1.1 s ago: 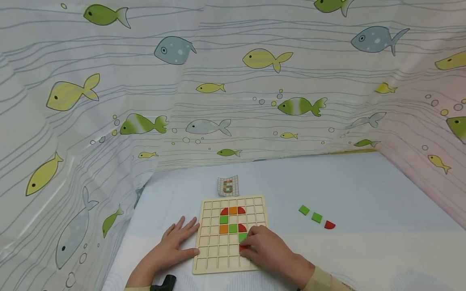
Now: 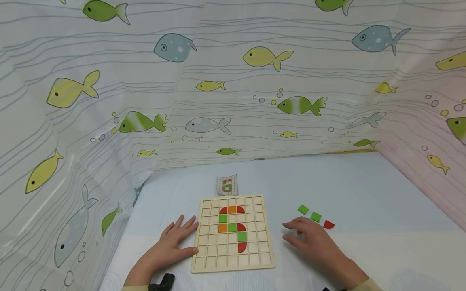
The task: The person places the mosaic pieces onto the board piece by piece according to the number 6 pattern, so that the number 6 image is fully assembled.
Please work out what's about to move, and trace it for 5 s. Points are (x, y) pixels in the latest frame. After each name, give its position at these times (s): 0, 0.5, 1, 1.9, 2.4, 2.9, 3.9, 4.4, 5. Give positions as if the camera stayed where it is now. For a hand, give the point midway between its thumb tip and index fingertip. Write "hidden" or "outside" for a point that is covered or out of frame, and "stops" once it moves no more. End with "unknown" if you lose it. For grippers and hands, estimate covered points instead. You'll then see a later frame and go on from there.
green square tile: (316, 217) (316, 217) (316, 217) (316, 217) (317, 217) (309, 219) (270, 228) (254, 234) (239, 240)
right hand: (280, 234) (292, 228) (307, 219) (314, 219) (314, 221) (306, 222) (267, 232) (250, 238) (235, 243)

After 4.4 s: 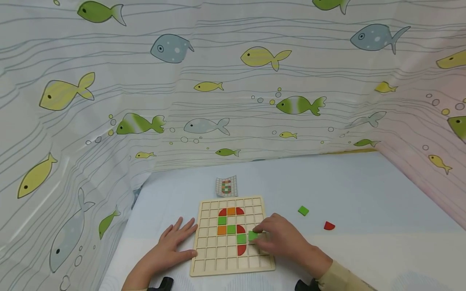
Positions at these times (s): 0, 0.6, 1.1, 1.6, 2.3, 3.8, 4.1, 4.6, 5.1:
green square tile: (253, 236) (239, 242) (233, 249) stops
right hand: (249, 240) (235, 246) (229, 252) (227, 255) (232, 249) (274, 229) (286, 226) (305, 221) (322, 220)

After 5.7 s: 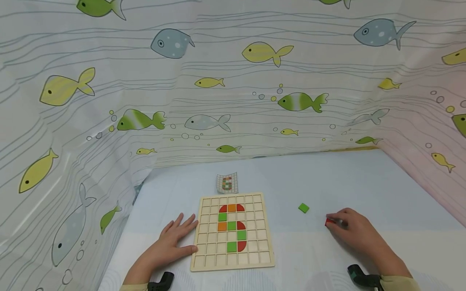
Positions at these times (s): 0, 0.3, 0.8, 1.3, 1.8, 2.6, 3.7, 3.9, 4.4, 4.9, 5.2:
red quarter-circle tile: (329, 221) (329, 222) (328, 224) (318, 223) (297, 220) (258, 225) (227, 238) (225, 241) (222, 246) stops
right hand: (324, 224) (325, 226) (326, 228) (315, 227) (294, 224) (255, 229) (223, 244) (220, 246) (219, 252) stops

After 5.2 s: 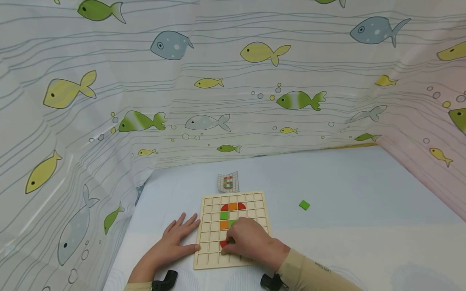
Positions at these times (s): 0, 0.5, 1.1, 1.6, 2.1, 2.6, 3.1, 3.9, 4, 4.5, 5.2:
green square tile: (304, 205) (304, 205) (304, 205) (304, 205) (304, 205) (304, 206) (303, 210) (279, 215) (274, 215) (252, 222) (233, 229)
right hand: (222, 253) (224, 246) (258, 224) (285, 214) (300, 207) (301, 209) (299, 213) (275, 218) (270, 220) (248, 226) (228, 232)

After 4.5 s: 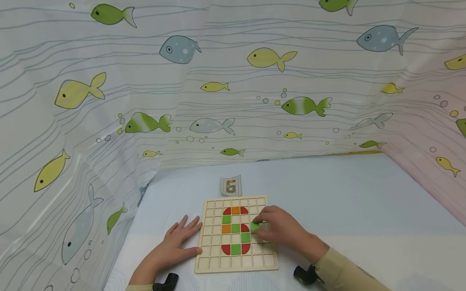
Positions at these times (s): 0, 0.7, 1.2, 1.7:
green square tile: (255, 226) (236, 232) (229, 237) (226, 238)
right hand: (251, 230) (230, 236) (222, 241) (220, 241)

